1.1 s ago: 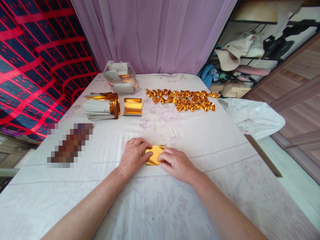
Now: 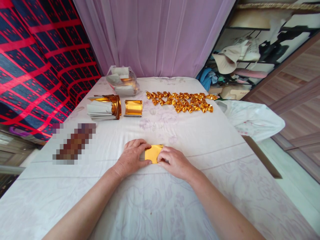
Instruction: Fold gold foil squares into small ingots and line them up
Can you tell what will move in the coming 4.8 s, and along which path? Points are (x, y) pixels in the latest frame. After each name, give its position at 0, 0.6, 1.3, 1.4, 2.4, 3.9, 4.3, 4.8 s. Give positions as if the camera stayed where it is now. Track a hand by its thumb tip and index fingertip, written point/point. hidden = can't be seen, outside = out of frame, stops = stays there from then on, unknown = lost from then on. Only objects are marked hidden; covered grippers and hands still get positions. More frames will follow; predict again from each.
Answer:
left hand: (148, 161)/(151, 148) (147, 162)/(152, 148) (145, 162)/(151, 148) (148, 162)/(151, 148) (144, 158)/(148, 148) (151, 159)/(150, 159) (147, 155)/(147, 157) (148, 155)/(147, 159)
right hand: (160, 162)/(159, 165) (150, 161)/(158, 163) (166, 161)/(170, 164) (165, 161)/(169, 163) (166, 158)/(166, 157) (163, 159)/(162, 160) (164, 156)/(163, 158) (164, 155)/(164, 159)

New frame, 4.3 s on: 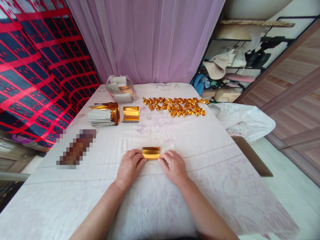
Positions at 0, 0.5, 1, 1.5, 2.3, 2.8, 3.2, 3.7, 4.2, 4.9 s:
right hand: (160, 158)/(160, 160) (160, 158)/(160, 161) (160, 157)/(161, 160) (160, 157)/(162, 161) (160, 157)/(162, 160) (160, 158)/(160, 159) (158, 158)/(159, 158) (160, 158)/(160, 158) (157, 155)/(159, 158) (164, 153)/(166, 158)

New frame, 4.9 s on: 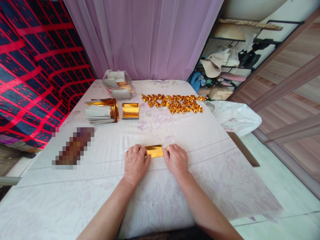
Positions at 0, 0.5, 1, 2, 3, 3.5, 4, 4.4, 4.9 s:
left hand: (148, 155)/(146, 155) (148, 155)/(146, 155) (153, 156)/(146, 155) (146, 155)/(144, 148) (143, 158)/(148, 154) (145, 154)/(146, 149) (148, 156)/(147, 151) (145, 156)/(146, 150) (147, 160)/(151, 156)
right hand: (165, 149)/(167, 154) (161, 154)/(163, 157) (163, 153)/(165, 157) (163, 153)/(162, 146) (165, 156)/(164, 155) (167, 154)/(164, 153) (166, 151)/(165, 147) (164, 150)/(161, 146) (163, 149)/(160, 144)

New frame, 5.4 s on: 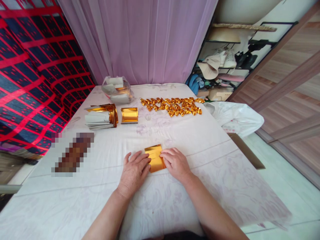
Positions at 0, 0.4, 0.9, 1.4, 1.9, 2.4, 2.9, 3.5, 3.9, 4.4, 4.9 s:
left hand: (148, 165)/(151, 161) (157, 173)/(153, 160) (149, 164)/(151, 161) (149, 165)/(151, 154) (160, 174)/(159, 161) stops
right hand: (165, 157)/(159, 157) (162, 167)/(158, 159) (162, 160)/(160, 160) (160, 155)/(161, 157) (161, 154)/(162, 157) (161, 154)/(162, 157) (161, 154)/(163, 157) (162, 153)/(163, 153) (161, 153)/(163, 153) (160, 157)/(162, 155) (165, 157)/(163, 157)

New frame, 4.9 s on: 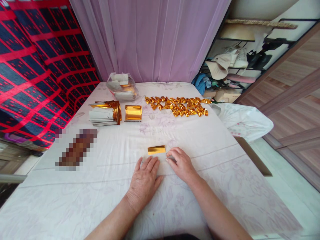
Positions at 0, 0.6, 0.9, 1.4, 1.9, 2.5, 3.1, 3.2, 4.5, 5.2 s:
left hand: (162, 175)/(160, 162) (163, 174)/(163, 161) (161, 174)/(160, 163) (154, 176)/(155, 164) (153, 177)/(152, 165) (152, 177)/(152, 165) (149, 172)/(149, 166) (151, 170)/(151, 164) (151, 175)/(156, 161) (154, 164)/(154, 154)
right hand: (168, 158)/(166, 157) (165, 157)/(166, 158) (165, 157)/(166, 159) (165, 157)/(166, 158) (167, 157)/(165, 158) (159, 173)/(158, 156) (158, 174)/(158, 155) (158, 174)/(158, 155) (162, 177)/(159, 159) (168, 149)/(163, 148)

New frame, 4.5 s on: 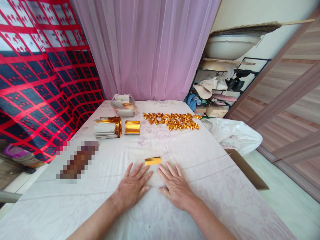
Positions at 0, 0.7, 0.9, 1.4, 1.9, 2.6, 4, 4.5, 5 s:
gold foil square with white back: (153, 164) (154, 166) (154, 165) (154, 165) (154, 167) (155, 167) (154, 157) (155, 162) (153, 165)
left hand: (148, 187)/(153, 173) (151, 175)/(151, 165) (151, 176)/(151, 166) (146, 173)/(148, 172) (146, 175)/(151, 175) (148, 176)/(152, 175) (154, 168)/(153, 174) (152, 164)/(152, 171) (148, 165)/(150, 159)
right hand: (158, 189)/(155, 171) (164, 161)/(160, 160) (164, 162)/(160, 160) (163, 164)/(159, 161) (162, 168)/(159, 164) (163, 167)/(161, 166) (157, 164)/(153, 160) (164, 157)/(162, 156) (160, 160)/(161, 164)

